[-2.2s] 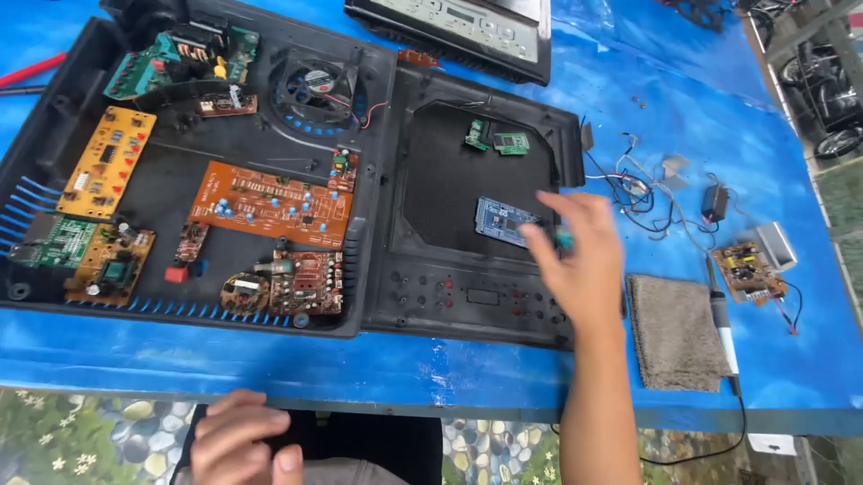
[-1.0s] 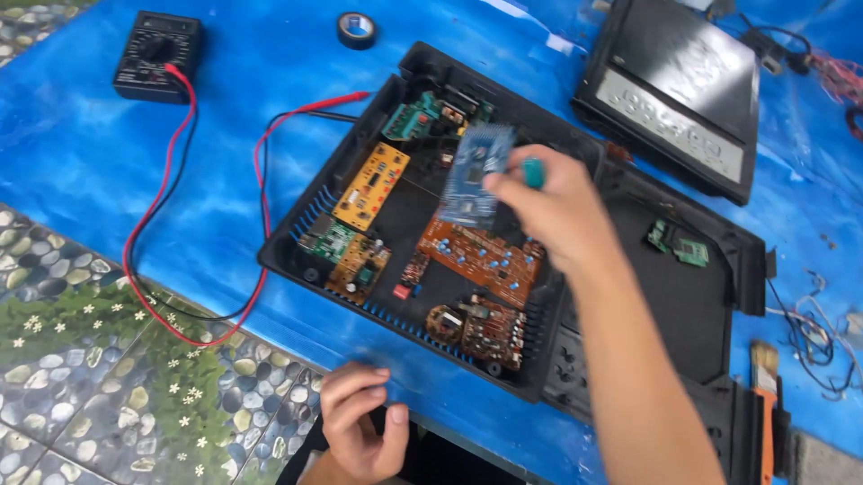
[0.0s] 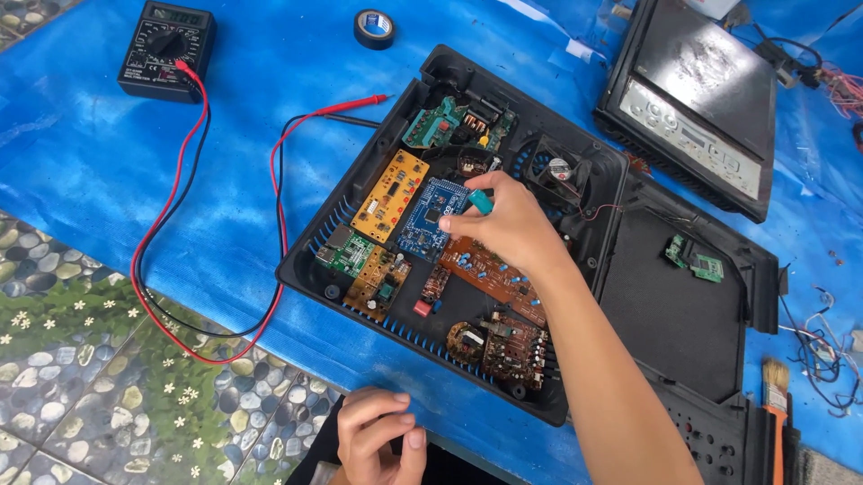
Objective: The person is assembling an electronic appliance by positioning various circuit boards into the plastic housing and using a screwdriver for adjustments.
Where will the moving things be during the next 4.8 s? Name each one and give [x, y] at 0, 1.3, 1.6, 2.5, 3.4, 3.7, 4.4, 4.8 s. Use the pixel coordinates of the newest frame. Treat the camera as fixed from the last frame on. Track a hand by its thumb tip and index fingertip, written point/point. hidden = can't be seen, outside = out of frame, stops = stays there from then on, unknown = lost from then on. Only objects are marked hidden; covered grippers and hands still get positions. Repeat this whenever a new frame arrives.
teal-handled screwdriver: [481, 203] [488, 185] [482, 185] [484, 183] [485, 182] [485, 181] [477, 184] [499, 176]
right hand: [443, 222]/[465, 187] [460, 193]/[464, 189] [454, 197]/[475, 180] [451, 196]/[457, 192] [456, 194]/[455, 191] [453, 195]/[457, 194] [441, 205]/[479, 167] [456, 196]/[475, 192]

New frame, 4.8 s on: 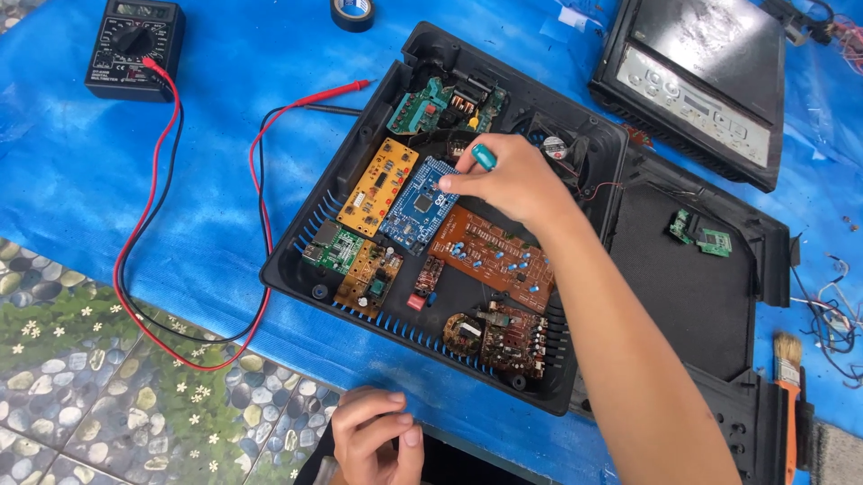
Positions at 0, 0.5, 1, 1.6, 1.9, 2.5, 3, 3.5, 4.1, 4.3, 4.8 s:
blue circuit board: [421, 206] [444, 195] [461, 201] [466, 185] [459, 176] [445, 200] [436, 203] stops
teal-handled screwdriver: [485, 159] [513, 155] [534, 154] [530, 161] [587, 148] [552, 175] [516, 182] [490, 180] [472, 177] stops
left hand: [411, 424]/[410, 420] [411, 424]/[409, 419] [442, 301]/[435, 258] [443, 174]/[436, 198] [421, 157]/[421, 180] [402, 214]/[399, 234] [380, 227]/[389, 245] [390, 223]/[394, 230] [398, 234]/[395, 218] stops
right hand: [442, 183]/[462, 178] [477, 157]/[470, 171] [494, 158]/[480, 168] [511, 181]/[482, 197] [547, 147]/[525, 177] [510, 180]/[508, 216] [485, 187]/[483, 207] [479, 182]/[471, 186] [461, 183]/[457, 198] [460, 182]/[455, 201] [451, 193]/[453, 177]

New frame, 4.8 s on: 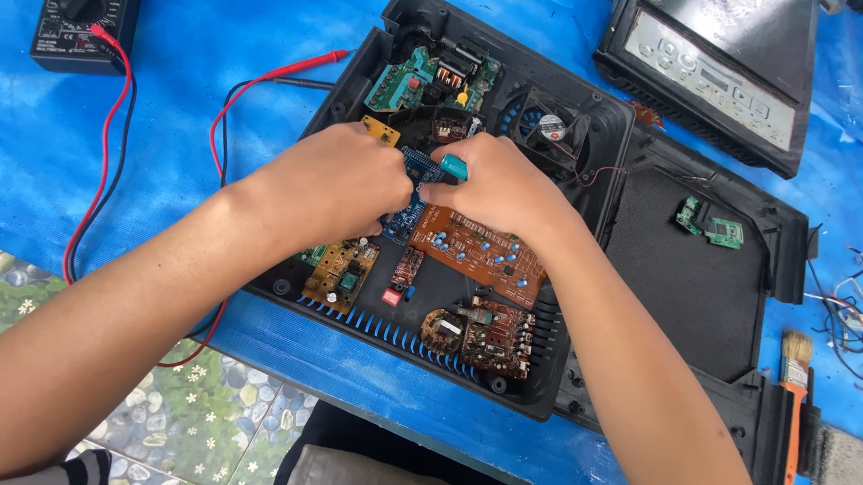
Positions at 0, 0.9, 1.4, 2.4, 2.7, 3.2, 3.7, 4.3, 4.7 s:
teal-handled screwdriver: [456, 168] [459, 178] [460, 180] [466, 178] [466, 179] [467, 179] [477, 179] [481, 224] [475, 223]
left hand: [371, 227]/[373, 210] [373, 223]/[380, 201] [382, 237]/[396, 201] [381, 233]/[404, 198] [384, 226]/[401, 198] [388, 210]/[400, 205] [379, 227]/[398, 201] [387, 235]/[408, 203] [386, 232]/[407, 205]
right hand: [430, 181]/[434, 162] [449, 207]/[456, 181] [446, 208]/[458, 192] [444, 213]/[459, 202] [447, 214]/[460, 201] [446, 213]/[459, 201] [442, 203]/[452, 196] [449, 272]/[463, 203] [453, 267]/[464, 204]

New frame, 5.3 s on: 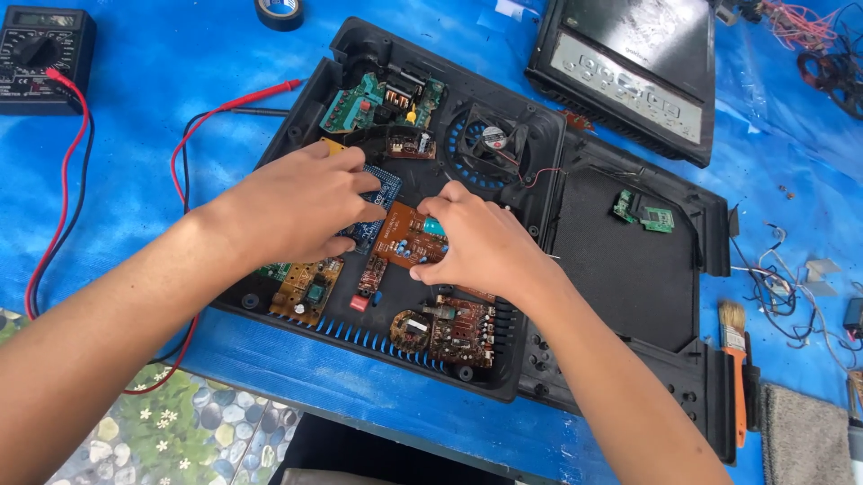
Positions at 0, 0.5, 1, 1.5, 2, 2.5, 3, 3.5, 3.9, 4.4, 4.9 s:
teal-handled screwdriver: [436, 228] [432, 224] [433, 229] [432, 230] [427, 231] [423, 230] [426, 230] [428, 231] [428, 233] [488, 213] [598, 311]
left hand: [351, 246]/[369, 223] [356, 247]/[368, 223] [353, 244]/[356, 216] [353, 242]/[359, 217] [363, 230]/[358, 220] [372, 283]/[375, 268] [360, 283]/[380, 264] [343, 260]/[379, 187] [356, 252]/[357, 205] [355, 256]/[373, 185] [334, 309]/[258, 342]
right hand: [422, 272]/[423, 213] [421, 272]/[427, 210] [424, 270]/[425, 215] [419, 270]/[424, 216] [421, 271]/[426, 215] [413, 277]/[427, 218] [413, 277]/[424, 210] [414, 277]/[424, 210] [422, 271]/[427, 216] [439, 240]/[446, 177] [541, 325]/[549, 277]

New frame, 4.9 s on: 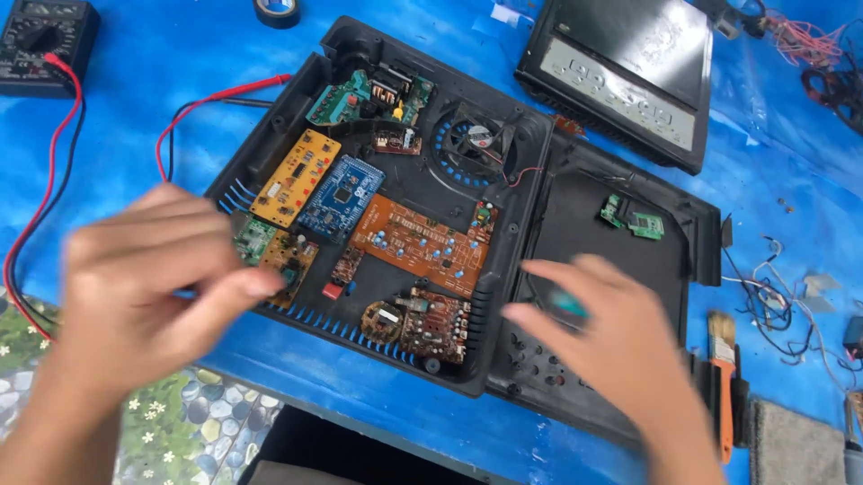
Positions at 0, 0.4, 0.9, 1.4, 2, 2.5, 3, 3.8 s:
teal-handled screwdriver: [569, 304] [508, 296] [523, 263] [500, 218] [491, 219] [488, 218] stops
left hand: [283, 275]/[209, 306] [395, 260]/[414, 236] [392, 259]/[409, 237] [382, 258]/[413, 231] [385, 257]/[406, 239] stops
right hand: [510, 316]/[524, 270] [447, 324]/[481, 276] [464, 286]/[494, 248] [485, 228]/[476, 211] [491, 226]/[480, 206] [493, 223]/[481, 201] [488, 225]/[481, 203] [485, 224]/[480, 208]

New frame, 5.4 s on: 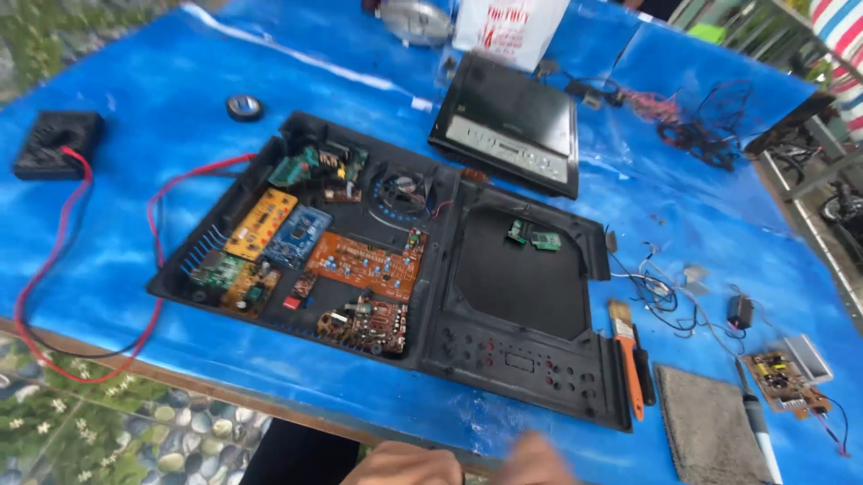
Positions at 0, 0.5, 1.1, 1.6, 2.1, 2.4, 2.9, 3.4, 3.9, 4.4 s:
teal-handled screwdriver: hidden hidden [634, 328] [511, 272] [506, 263] [505, 261] [512, 266] [514, 281] [512, 283] [504, 267]

